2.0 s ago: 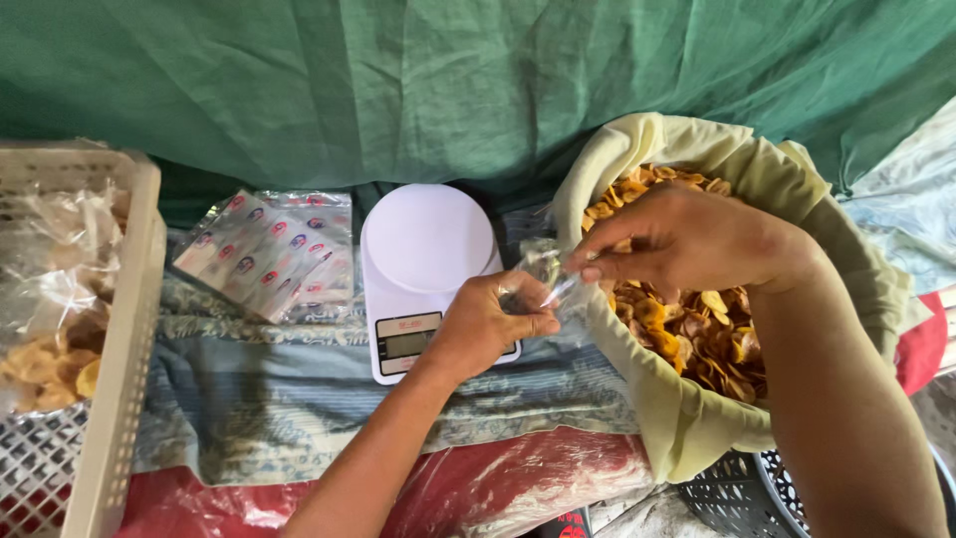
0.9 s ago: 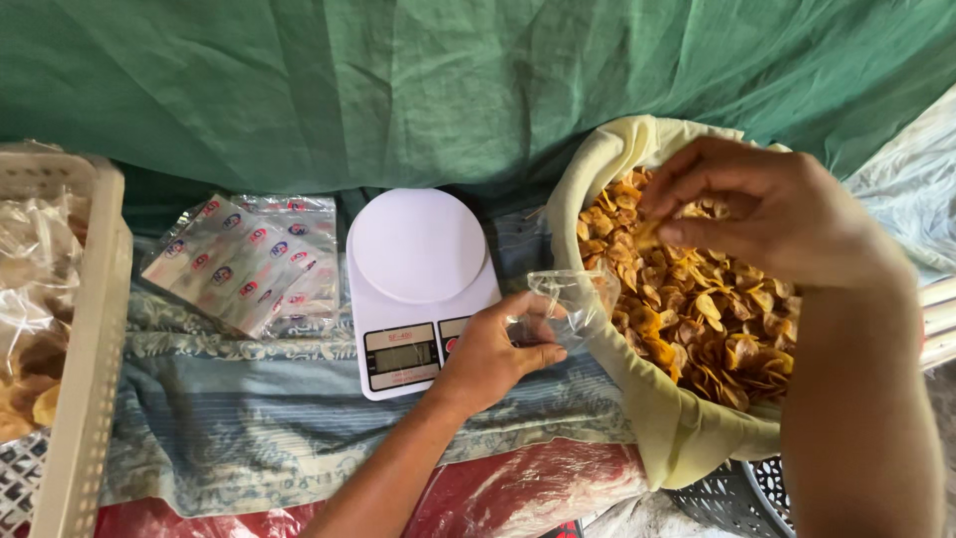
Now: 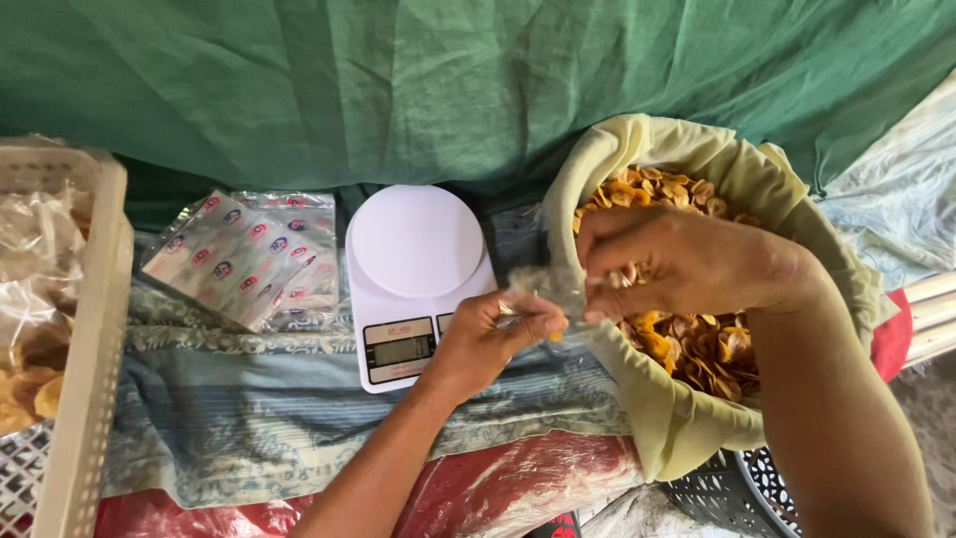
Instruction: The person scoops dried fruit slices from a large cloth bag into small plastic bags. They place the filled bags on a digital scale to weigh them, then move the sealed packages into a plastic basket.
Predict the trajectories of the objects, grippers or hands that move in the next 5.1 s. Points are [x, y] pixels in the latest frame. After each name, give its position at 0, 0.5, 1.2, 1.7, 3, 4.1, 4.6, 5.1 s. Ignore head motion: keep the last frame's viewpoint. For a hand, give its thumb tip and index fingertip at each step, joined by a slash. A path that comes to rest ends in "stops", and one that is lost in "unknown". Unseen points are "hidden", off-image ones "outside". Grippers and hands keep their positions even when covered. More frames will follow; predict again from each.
small clear plastic bag: [550, 303] [562, 288] [572, 283] [579, 288] [571, 281] [565, 298] [555, 275] [557, 275]
round yellow dried fruit slice: hidden hidden hidden hidden [591, 230] [520, 306] stops
left hand: [555, 327]/[558, 322] [543, 310]/[544, 309] [552, 315]/[554, 315] [553, 322]/[557, 318] [548, 310]/[552, 304] [546, 316]/[556, 305] [548, 308]/[555, 284] [543, 315]/[541, 287]
right hand: [597, 321]/[589, 302] [621, 295]/[606, 253] [623, 243]/[607, 210] [685, 279]/[687, 273] [615, 232]/[618, 205] [611, 248]/[603, 228] [626, 240]/[626, 233] [620, 248]/[614, 226]

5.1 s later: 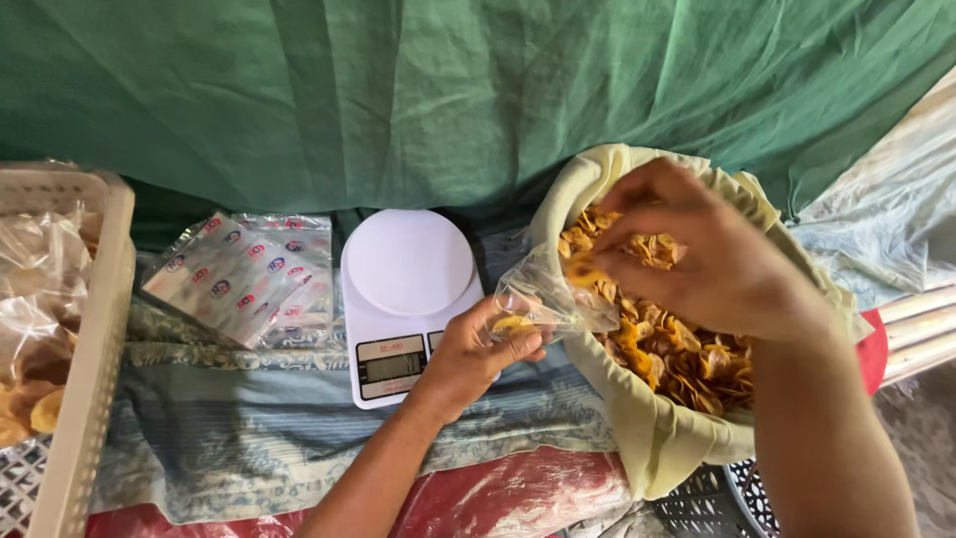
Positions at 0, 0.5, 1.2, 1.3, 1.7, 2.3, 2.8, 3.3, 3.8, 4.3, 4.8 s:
small clear plastic bag: [548, 299] [533, 297] [547, 294] [561, 304] [559, 291] [559, 299] [553, 289] [566, 291] [564, 293] [564, 295] [554, 309]
orange dried fruit slice: [584, 271] [550, 295] hidden hidden hidden hidden hidden hidden hidden hidden hidden
left hand: [534, 337]/[533, 310] [523, 326]/[543, 310] [534, 340]/[544, 321] [533, 332]/[546, 313] [532, 328]/[550, 306] [531, 330]/[548, 312] [535, 332]/[544, 301] [539, 337]/[547, 306] stops
right hand: [606, 275]/[600, 253] [583, 302]/[558, 283] [607, 269]/[600, 237] [624, 243]/[617, 228] [622, 252]/[617, 253] [613, 273]/[603, 262] [613, 303]/[611, 284] [635, 276]/[618, 268] [644, 276]/[633, 270] [654, 259]/[640, 244] [575, 296]/[531, 271]

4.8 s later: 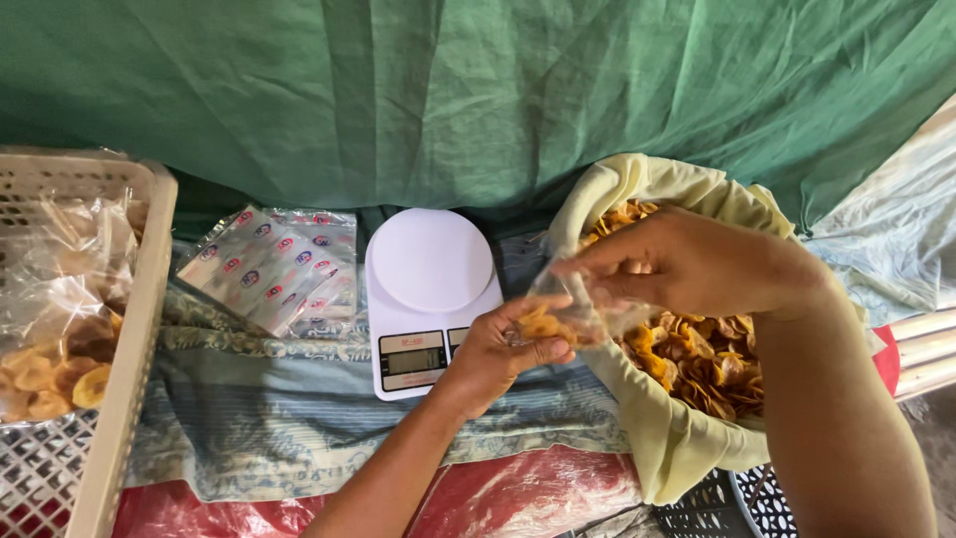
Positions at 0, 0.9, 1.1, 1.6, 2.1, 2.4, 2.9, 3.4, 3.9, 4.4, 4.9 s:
small clear plastic bag: [574, 306] [564, 278] [560, 277] [562, 283] [563, 282] [564, 285] [574, 312] [582, 284] [584, 287] [584, 297] [587, 307]
pinch of dried fruit slices: hidden hidden hidden hidden [681, 192] [588, 275] [571, 315] hidden hidden hidden hidden
left hand: [563, 347]/[569, 302] [551, 328]/[558, 307] [549, 322]/[554, 306] [547, 328]/[551, 305] [544, 330]/[547, 302] [554, 332]/[554, 305] [562, 352]/[561, 318] [554, 329]/[559, 311] [556, 333]/[557, 309] [559, 333]/[568, 316] [577, 351]/[586, 317]
right hand: [596, 292]/[553, 268] [654, 286]/[659, 276] [645, 282]/[651, 269] [634, 270]/[632, 253] [695, 220]/[678, 204] [600, 282]/[587, 269] [614, 291]/[584, 272] [631, 219]/[642, 218] [664, 207]/[663, 198] [636, 288]/[628, 271] [630, 288]/[597, 262]

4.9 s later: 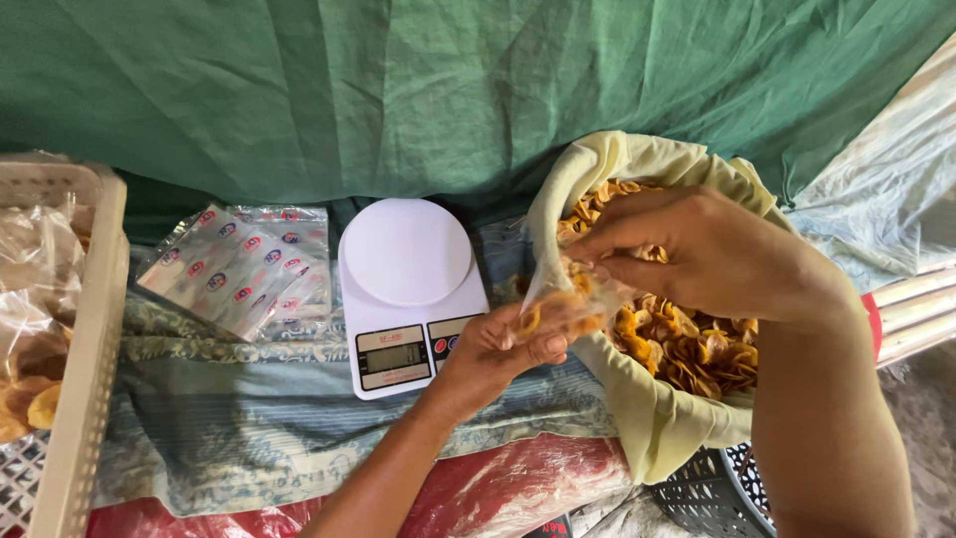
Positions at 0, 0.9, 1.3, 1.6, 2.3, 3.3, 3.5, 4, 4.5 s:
small clear plastic bag: [565, 296] [589, 302] [593, 305] [584, 302] [573, 288] [582, 289] [574, 283] [556, 291] [552, 294]
left hand: [557, 341]/[566, 306] [554, 331]/[568, 318] [558, 334]/[570, 324] [551, 331]/[562, 317] [543, 321]/[553, 315] [553, 317]/[568, 298] [553, 321]/[558, 293] [554, 327]/[551, 279] [558, 338]/[556, 287]
right hand: [605, 275]/[570, 250] [671, 314]/[683, 250] [680, 370]/[694, 293] [667, 315]/[673, 266] [651, 260]/[652, 244] [640, 313]/[620, 287] [646, 306]/[642, 285] [640, 275]/[648, 260] [615, 270]/[615, 248]

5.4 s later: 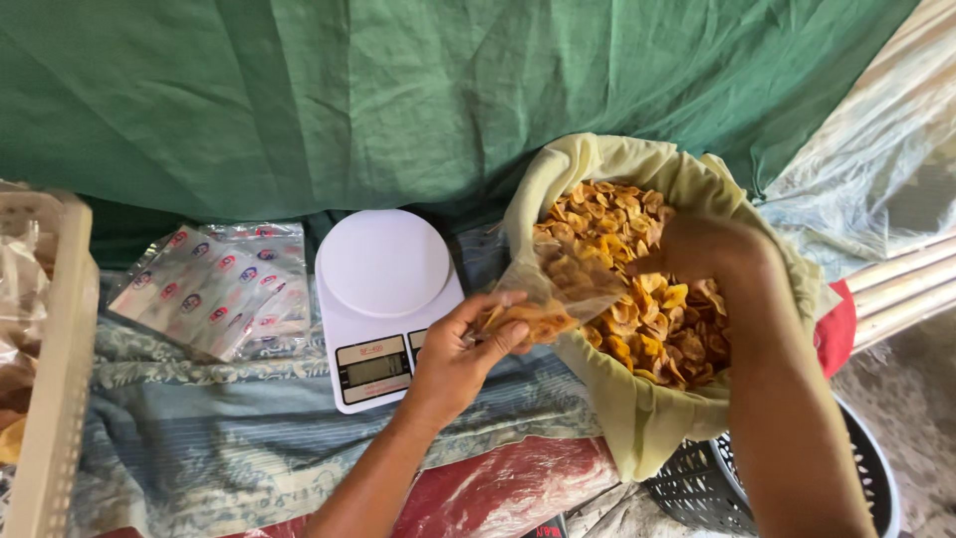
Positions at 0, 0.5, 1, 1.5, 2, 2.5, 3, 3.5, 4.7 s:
small clear plastic bag: [550, 294] [550, 296] [540, 299] [542, 302] [539, 291] [541, 295] [541, 295] [540, 303] [530, 288]
right hand: [640, 275]/[658, 267] [648, 272]/[655, 269] [637, 245]/[638, 236] [574, 259]/[554, 235] [627, 289]/[638, 279] [633, 293]/[648, 286] [638, 278]/[643, 272] [557, 276]/[538, 263] [622, 265]/[631, 251]

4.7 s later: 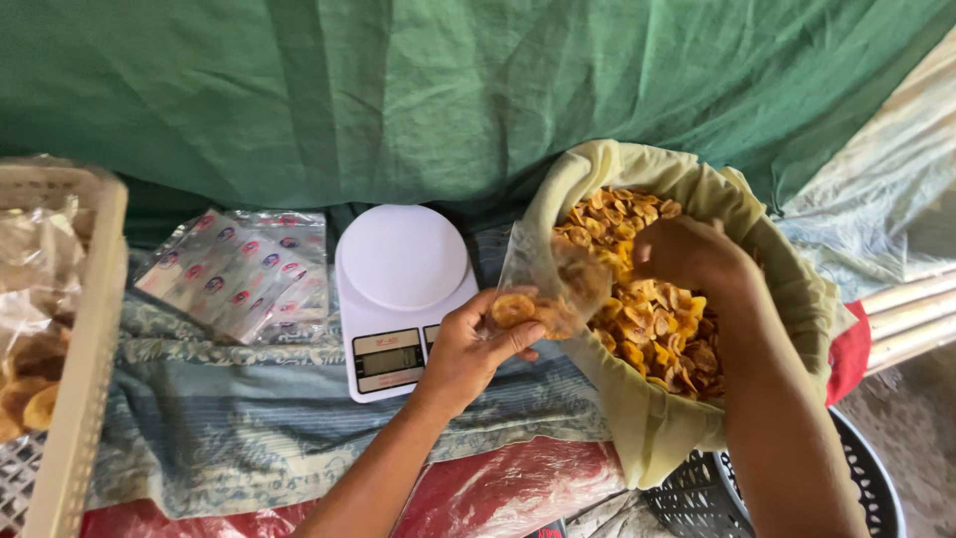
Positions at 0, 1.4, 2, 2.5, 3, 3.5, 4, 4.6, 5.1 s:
small clear plastic bag: [548, 287] [542, 286] [534, 296] [528, 243] [497, 257] [539, 282] [471, 249] [375, 186] [378, 259]
left hand: [536, 330]/[534, 295] [539, 339]/[534, 303] [542, 340]/[537, 300] [495, 304]/[494, 253] [493, 313]/[495, 266] [526, 337]/[519, 302] [466, 305]/[457, 274] [352, 257]/[282, 219] [387, 254]/[361, 215]
right hand: [637, 270]/[645, 257] [610, 278]/[607, 274] [585, 296]/[567, 278] [583, 264]/[583, 246] [543, 256]/[555, 234] [610, 239]/[602, 217] [522, 236]/[500, 167] [420, 193]/[418, 183] [458, 313]/[425, 286]

